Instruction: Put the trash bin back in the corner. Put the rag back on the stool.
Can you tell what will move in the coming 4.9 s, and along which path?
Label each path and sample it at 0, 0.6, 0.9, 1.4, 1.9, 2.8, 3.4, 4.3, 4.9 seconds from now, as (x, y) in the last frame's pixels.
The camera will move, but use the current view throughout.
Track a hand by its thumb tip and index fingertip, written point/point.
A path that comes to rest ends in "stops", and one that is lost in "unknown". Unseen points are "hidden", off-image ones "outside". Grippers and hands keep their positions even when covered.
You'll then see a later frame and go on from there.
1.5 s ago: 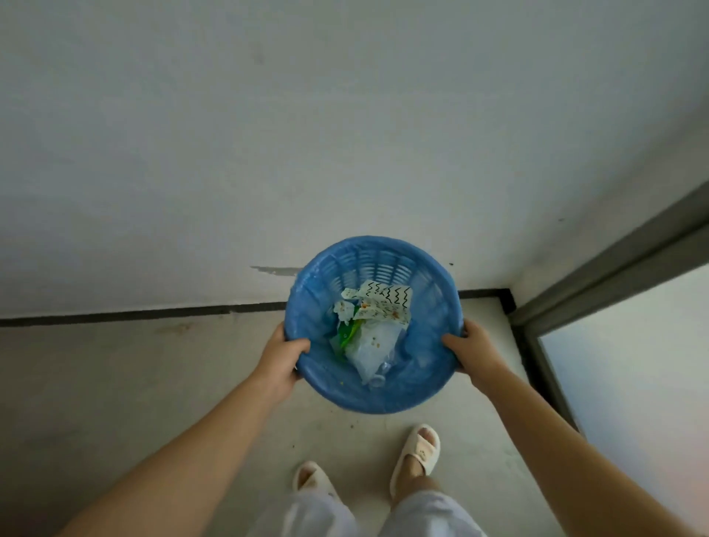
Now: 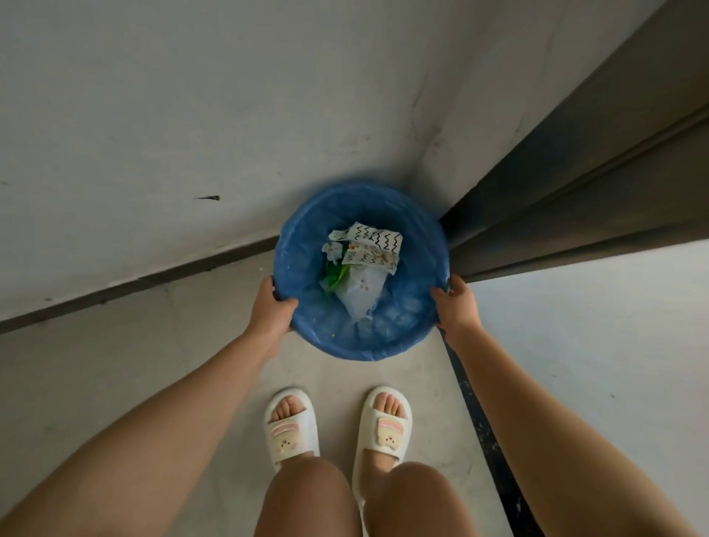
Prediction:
left hand: (305, 297)/(294, 279) (267, 284)/(237, 245) unknown
right hand: (431, 287)/(439, 274) (446, 282)/(466, 259) unknown

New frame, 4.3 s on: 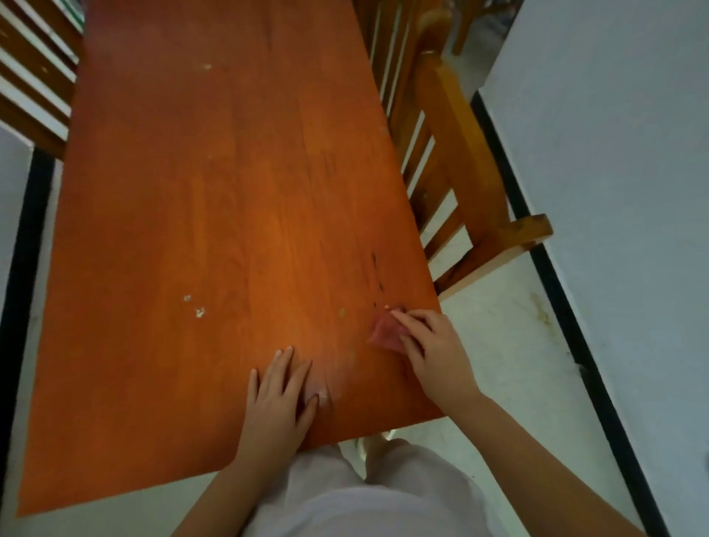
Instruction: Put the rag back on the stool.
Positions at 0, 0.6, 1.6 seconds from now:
pink rag: (392, 331) outside outside
left hand: (320, 385)/(308, 373) (372, 508)/(403, 477) outside
right hand: (401, 331)/(393, 312) outside outside

